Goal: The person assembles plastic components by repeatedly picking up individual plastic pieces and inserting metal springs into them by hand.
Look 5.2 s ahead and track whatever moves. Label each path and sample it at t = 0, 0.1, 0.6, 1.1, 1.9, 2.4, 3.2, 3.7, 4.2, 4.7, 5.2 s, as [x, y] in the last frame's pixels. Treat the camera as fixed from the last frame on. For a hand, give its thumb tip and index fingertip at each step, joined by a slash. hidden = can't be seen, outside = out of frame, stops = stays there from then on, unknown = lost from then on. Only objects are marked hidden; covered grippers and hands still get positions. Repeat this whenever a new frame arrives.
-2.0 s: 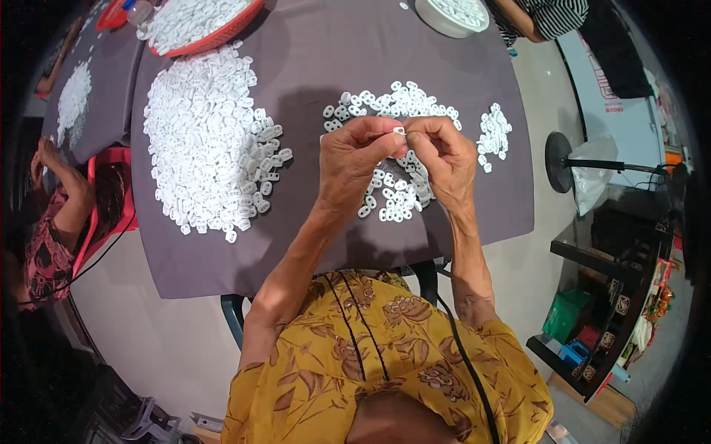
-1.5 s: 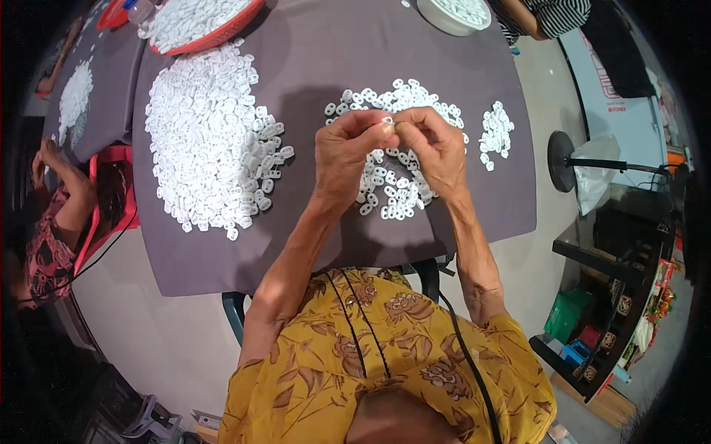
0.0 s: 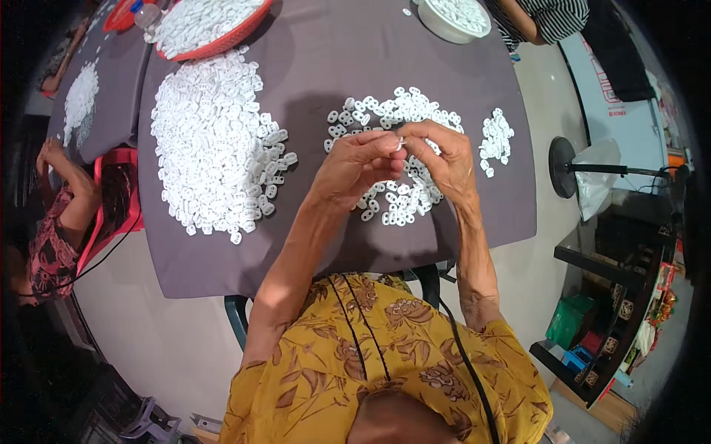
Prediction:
small white plastic insert: [400, 142] [400, 140] [403, 136] [399, 133] [401, 135] [400, 135] [368, 115] [365, 117] [368, 121] [394, 132] [392, 132]
white plastic shell with holes: hidden hidden hidden hidden hidden hidden hidden hidden [399, 124] [416, 131] [411, 137]
left hand: [391, 136]/[400, 145] [392, 134]/[399, 137] [401, 141]/[405, 138] [392, 135]/[400, 134] [398, 137]/[400, 135] [400, 141]/[401, 135] [359, 116]/[364, 113] [355, 116]/[358, 112] [366, 121]/[370, 119] [391, 134]/[394, 131] [390, 132]/[395, 131]
right hand: [410, 141]/[405, 133] [415, 139]/[411, 132] [416, 141]/[414, 136] [410, 142]/[409, 137] [411, 135]/[409, 134] [411, 137]/[410, 134] [431, 127]/[427, 124] [391, 130]/[387, 121] [401, 131]/[401, 125] [422, 137]/[413, 118] [412, 147]/[408, 129]

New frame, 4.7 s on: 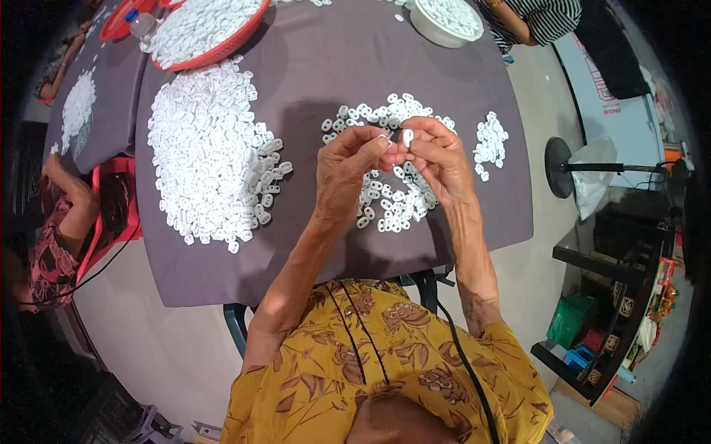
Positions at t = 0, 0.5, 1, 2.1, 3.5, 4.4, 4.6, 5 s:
white plastic shell with holes: [408, 138] [403, 144] [406, 137] [401, 136] [400, 129] [391, 132] stops
right hand: [414, 143]/[404, 124] [404, 153]/[399, 136] [407, 142]/[399, 132] [407, 141]/[405, 133] [411, 130]/[405, 121] [403, 138]/[399, 128] [402, 138]/[398, 130] [390, 149]/[395, 126]

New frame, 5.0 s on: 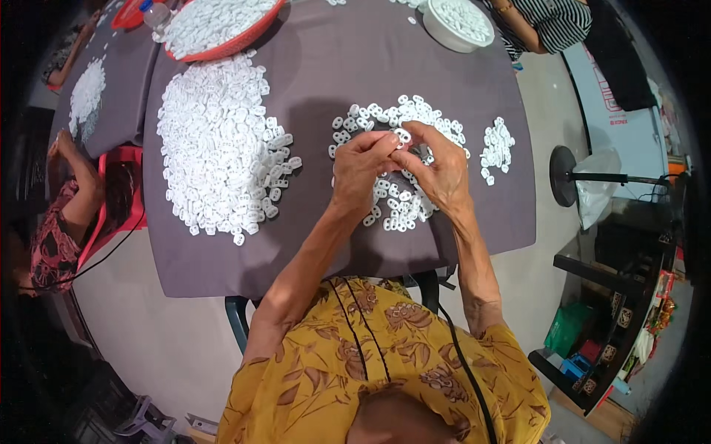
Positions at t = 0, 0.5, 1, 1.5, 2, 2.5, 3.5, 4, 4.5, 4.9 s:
white plastic shell with holes: [402, 137] [407, 146] [408, 149] [412, 152] [412, 152] [413, 154] [390, 137] hidden hidden hidden
left hand: [393, 135]/[400, 137] [399, 137]/[407, 147] [402, 139]/[406, 150] stops
right hand: [402, 150]/[408, 127] [405, 155]/[408, 135] [403, 157]/[410, 139] [403, 161]/[409, 143] [402, 161]/[418, 154] [405, 163]/[417, 150] [427, 154]/[428, 143] [408, 138]/[402, 132] [405, 141]/[407, 141] [420, 131]/[418, 133]

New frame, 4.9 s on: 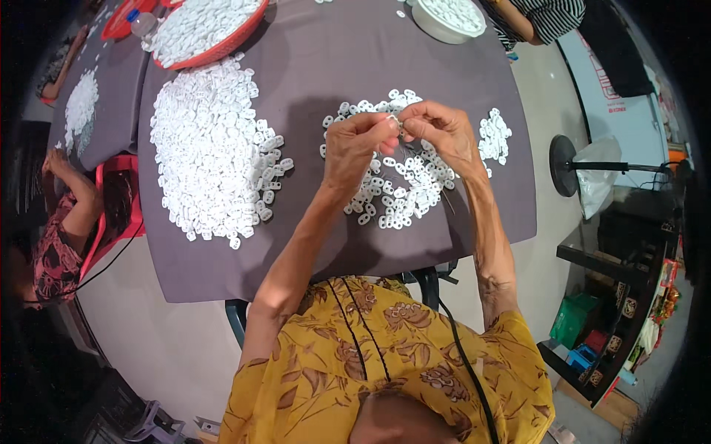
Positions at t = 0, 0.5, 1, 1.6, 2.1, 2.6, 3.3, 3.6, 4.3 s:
small white plastic insert: [393, 120] [370, 116] [374, 125] [369, 125] [369, 126] [367, 126] [369, 127] [384, 137] [384, 133]
left hand: [390, 122]/[396, 124] [367, 117]/[370, 116] [369, 123]/[372, 124] [363, 122]/[365, 123] [366, 124]/[368, 125] [360, 122]/[363, 123] [368, 129]/[369, 129] [387, 142]/[386, 137] [387, 140]/[386, 137]
right hand: [408, 125]/[407, 127] [404, 150]/[405, 146] [407, 150]/[408, 146] [408, 155]/[408, 152] [414, 152]/[412, 149] [393, 147]/[393, 143] [404, 150]/[407, 147] [406, 148]/[409, 145] [402, 140]/[406, 146]

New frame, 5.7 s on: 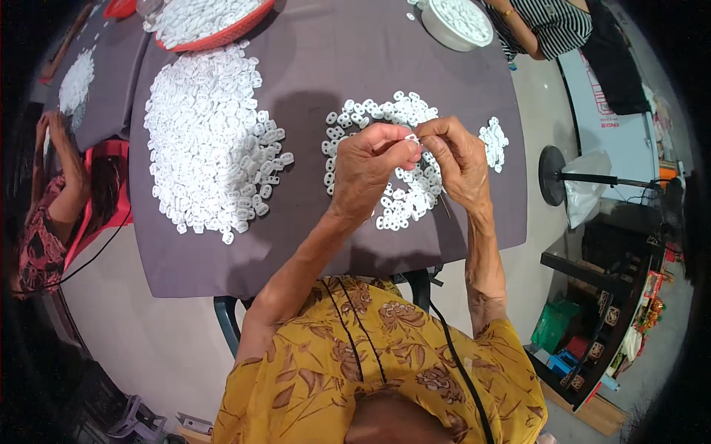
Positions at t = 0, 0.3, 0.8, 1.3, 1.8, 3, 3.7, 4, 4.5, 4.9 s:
small white plastic insert: [412, 140] [411, 141] [405, 139] [407, 136] [401, 137] [381, 123] [398, 130] [402, 134] stops
left hand: [413, 145]/[415, 138] [411, 146]/[414, 143] [407, 143]/[411, 140] [407, 141]/[411, 138] [402, 142]/[408, 138] [376, 122]/[379, 119] [400, 134]/[405, 131] [404, 140]/[410, 136] stops
right hand: [428, 137]/[424, 136] [424, 139]/[424, 139] [421, 137]/[420, 136] [424, 137]/[420, 134] [415, 135]/[415, 135] [395, 170]/[395, 160] [420, 136]/[416, 125] [431, 127]/[418, 111] [429, 130]/[418, 111] [425, 132]/[417, 113]

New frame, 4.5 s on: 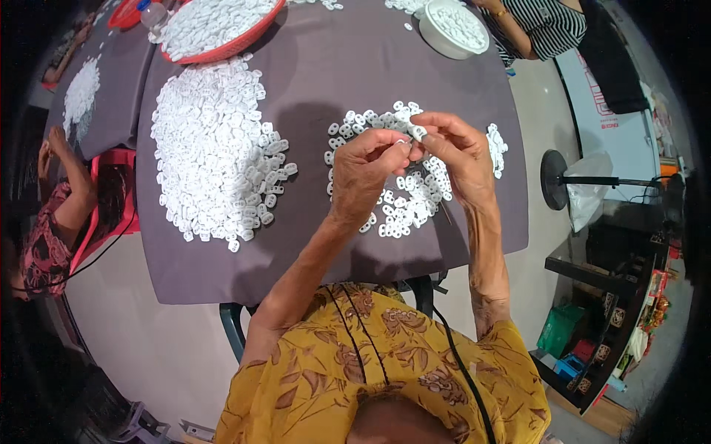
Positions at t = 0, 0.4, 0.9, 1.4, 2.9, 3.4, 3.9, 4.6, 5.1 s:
white plastic shell with holes: [418, 132] [414, 131] [412, 135] [411, 138] [407, 152] [408, 154] [406, 154] [402, 157] [405, 160]
left hand: [402, 147]/[410, 143] [403, 147]/[409, 143] [400, 147]/[407, 147] [401, 148]/[406, 146] [398, 143]/[408, 152] [400, 144]/[407, 155] [398, 144]/[405, 157] stops
right hand: [426, 138]/[415, 120] [423, 140]/[415, 123] [421, 143]/[412, 129] [421, 145]/[411, 133] [401, 161]/[405, 137] [401, 163]/[407, 144] [400, 165]/[407, 148] [397, 167]/[405, 151] [399, 166]/[414, 163]

